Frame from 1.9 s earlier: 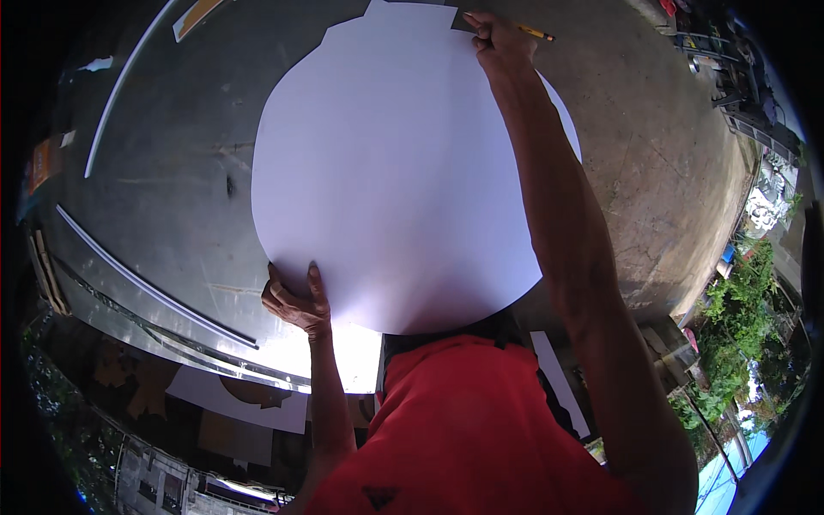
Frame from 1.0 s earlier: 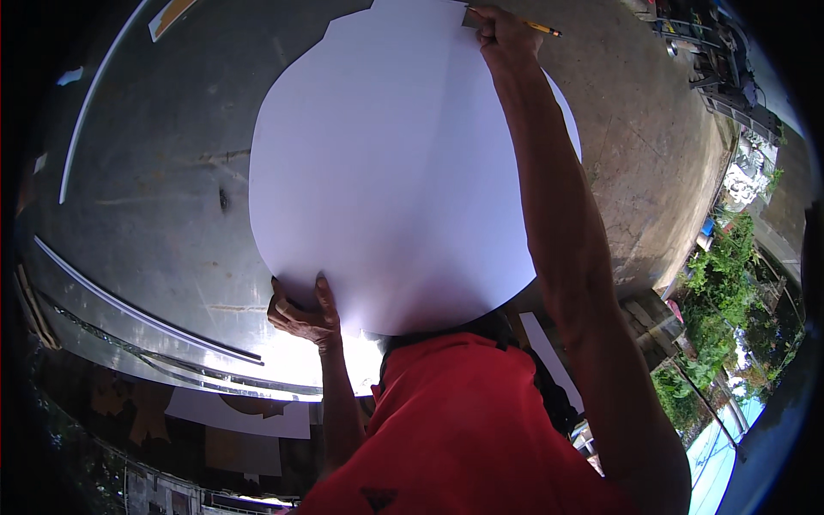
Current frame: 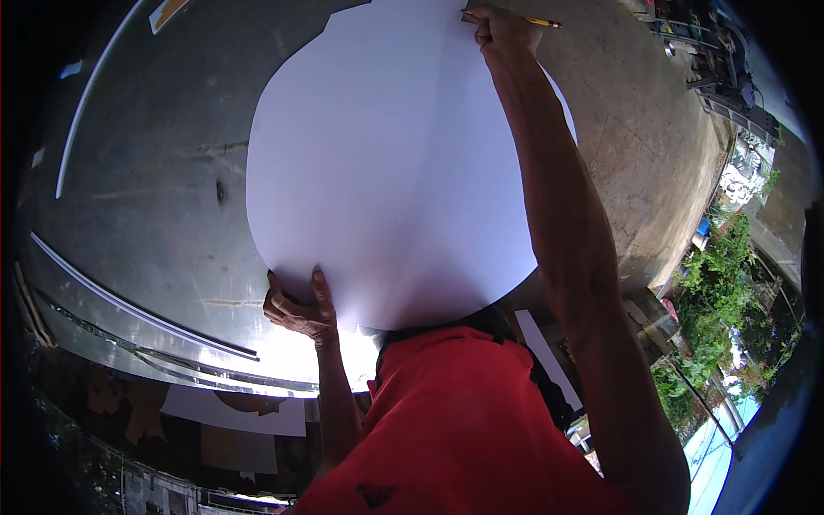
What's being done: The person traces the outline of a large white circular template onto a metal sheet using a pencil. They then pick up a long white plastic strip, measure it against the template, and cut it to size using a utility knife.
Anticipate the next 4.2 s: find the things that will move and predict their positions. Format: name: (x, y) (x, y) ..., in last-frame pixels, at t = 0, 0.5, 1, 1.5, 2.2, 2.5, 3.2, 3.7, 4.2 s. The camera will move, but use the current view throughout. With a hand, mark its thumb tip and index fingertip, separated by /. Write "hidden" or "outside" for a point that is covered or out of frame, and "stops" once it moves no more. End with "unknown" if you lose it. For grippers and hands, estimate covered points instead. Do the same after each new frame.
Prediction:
large white circular template: (409, 158) (412, 157) (403, 168) (414, 182) (386, 186) (393, 191) (307, 234) (309, 165) (342, 179)
yellow pencil: (520, 18) (522, 18) (578, 76) (544, 15) (535, 29) (538, 36) (595, 109) (573, 152) (539, 112)
left hand: (319, 271)/(270, 273) (318, 270)/(272, 272) (316, 267)/(270, 272) (312, 261)/(267, 270) (409, 307)/(418, 310) (383, 325)/(382, 315) (170, 319)/(166, 307) (161, 96)/(152, 80) (210, 51)/(203, 54)
right hand: (473, 10)/(483, 12) (478, 3)/(485, 10) (552, 64)/(551, 61) (507, 15)/(507, 11) (503, 35)/(500, 31) (508, 40)/(507, 34) (571, 110)/(569, 103) (549, 153)/(546, 146) (511, 110)/(509, 105)

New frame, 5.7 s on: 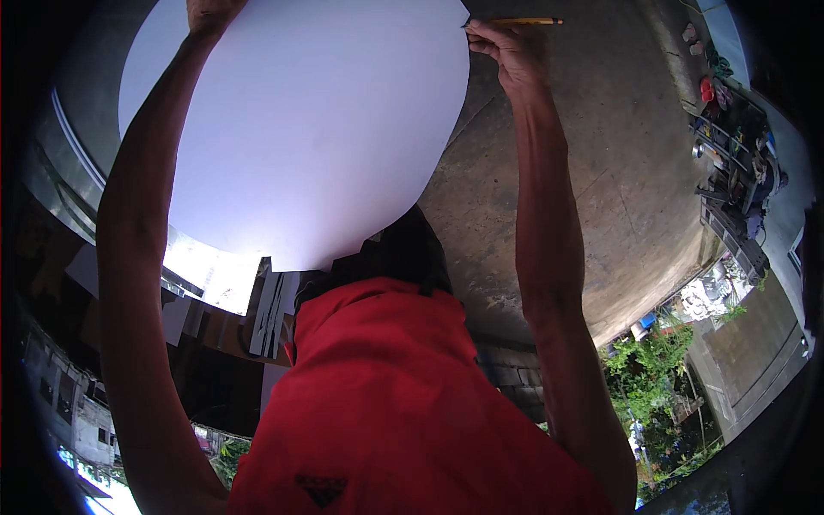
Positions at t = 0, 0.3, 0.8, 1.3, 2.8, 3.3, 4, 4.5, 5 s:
large white circular template: (303, 103) (304, 101) (310, 95) (303, 95) (295, 94) (296, 93) (282, 93) (283, 83) (292, 71)
yellow pencil: (515, 21) (518, 24) (524, 29) (521, 39) (510, 105) (500, 129) (499, 115) (510, 90) (522, 39)
left hand: outside outside outside outside outside outside (274, 255)/(239, 229) (285, 246)/(300, 249) (303, 228)/(315, 221)
right hand: (476, 21)/(478, 19) (478, 23)/(483, 18) (483, 24)/(496, 39) (481, 36)/(484, 34) (474, 95)/(475, 92) (465, 117)/(465, 114) (469, 103)/(470, 100) (475, 79)/(478, 75) (483, 31)/(488, 29)

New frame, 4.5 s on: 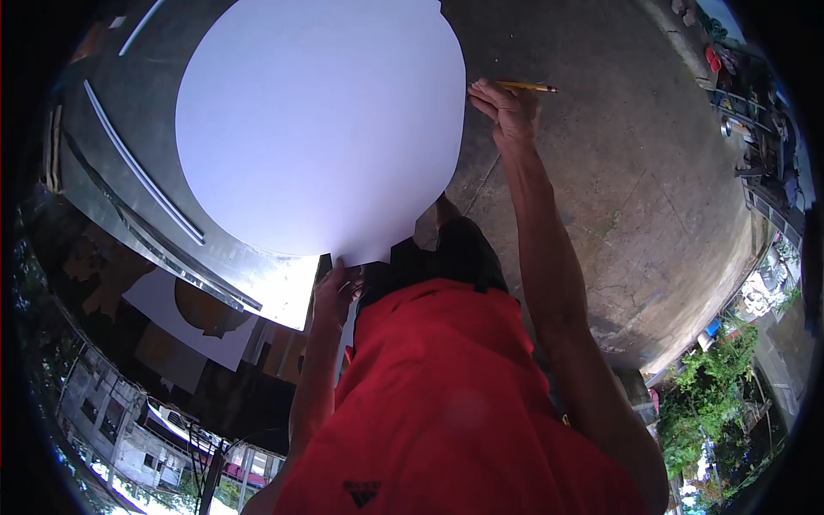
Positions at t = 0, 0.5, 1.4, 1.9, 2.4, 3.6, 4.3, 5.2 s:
yellow pencil: (515, 85) (511, 38) (509, 32) (509, 36) (511, 50) (499, 52) (516, 70) (519, 93)
left hand: (340, 260)/(355, 265) (355, 239)/(367, 236) (366, 237)/(374, 239) (365, 238)/(371, 236) (367, 237)/(373, 237) (377, 235)/(381, 231) stops
right hand: (482, 81)/(486, 79) (477, 39)/(482, 37) (473, 35)/(479, 31) (472, 39)/(479, 33) (475, 51)/(481, 46) (474, 47)/(483, 49) (481, 69)/(487, 66) (486, 92)/(489, 91)

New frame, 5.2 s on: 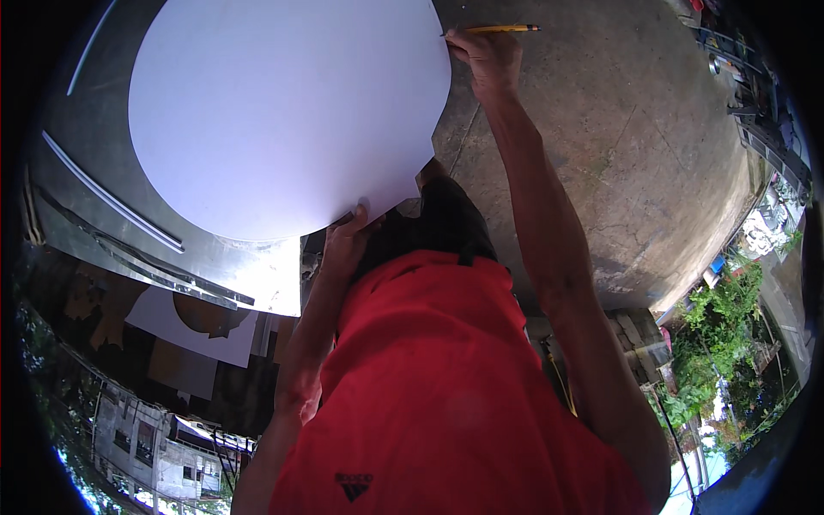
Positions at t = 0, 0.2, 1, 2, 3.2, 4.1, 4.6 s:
large white circular template: (292, 93) (292, 93) (295, 92) (278, 77) stops
yellow pencil: (491, 28) (492, 31) (495, 45) outside (484, 8) (487, 27) (486, 40)
left hand: (361, 205)/(365, 194) (363, 203)/(366, 193) (367, 200)/(369, 188) (307, 73)/outside (308, 72)/outside (310, 65)/outside (309, 59)/outside
right hand: (452, 32)/(456, 31) (454, 33)/(457, 34) (458, 46)/(461, 46) outside (441, 7)/(453, 13) (447, 26)/(451, 26) (447, 37)/(451, 37)

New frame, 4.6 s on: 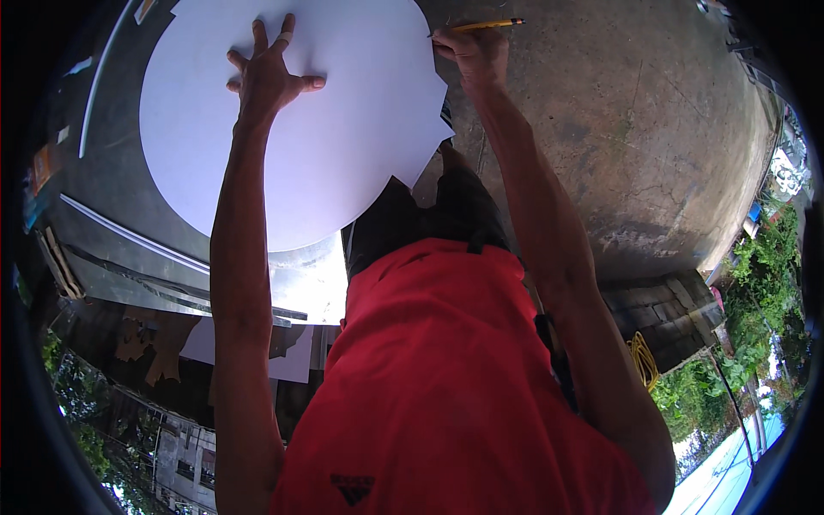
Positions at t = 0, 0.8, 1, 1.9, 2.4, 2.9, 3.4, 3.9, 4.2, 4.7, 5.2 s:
large white circular template: (288, 106) (288, 106) (288, 106) (288, 106) (288, 106) (288, 106) (268, 96) (267, 110) (270, 118) (260, 132) (234, 130)
yellow pencil: (476, 26) (478, 43) (478, 46) (480, 59) (480, 63) (542, 115) (557, 161) (541, 43) (529, 55) (517, 33) (534, 15)
right hand: (439, 31)/(443, 30) (441, 51)/(445, 46) (441, 53)/(445, 51) (445, 65)/(447, 64) (445, 68)/(448, 66) (524, 108)/(518, 105) (530, 159)/(533, 165) (534, 57)/(536, 62) (530, 73)/(536, 76) (524, 57)/(526, 60) (534, 28)/(540, 31)

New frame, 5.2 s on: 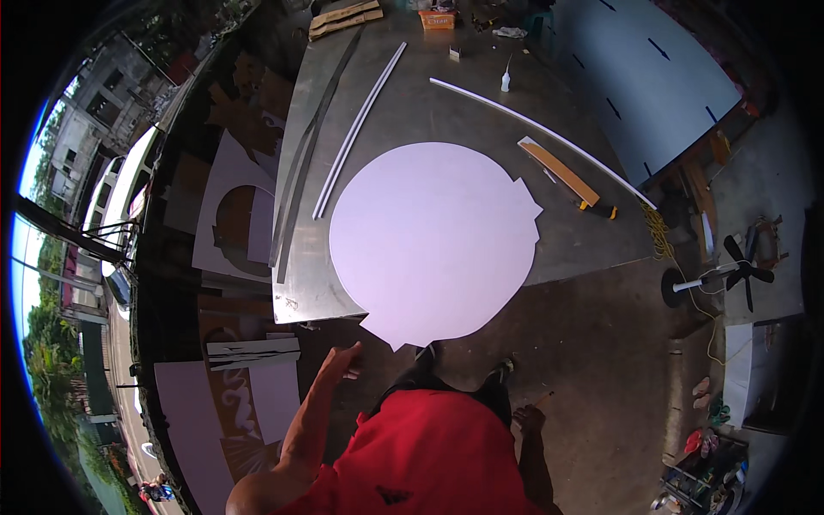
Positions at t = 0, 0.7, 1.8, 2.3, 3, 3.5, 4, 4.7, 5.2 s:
yellow pencil: (541, 402) (608, 396) hidden (663, 195) (587, 70) (488, 8) (455, 5) (460, 11) (459, 14)
long white plastic strip: (551, 133) (551, 133) (542, 152) (523, 158) (521, 136) (512, 126) stops
left hand: (363, 345)/(364, 357) (483, 347)/(483, 344) (629, 198)/(607, 186) (600, 201)/(587, 193) (610, 214)/(596, 218) (633, 191)/(637, 200) (589, 107)/(592, 114) (585, 103)/(588, 110) (583, 101)/(586, 108)
right hand: (531, 405)/(530, 410) (599, 399)/(602, 406) (672, 295)/(669, 297) (665, 202)/(663, 204) (592, 76)/(590, 77) (495, 11)/(495, 13) (458, 5)/(456, 6) (457, 2)/(455, 5) (457, 12)/(456, 16)

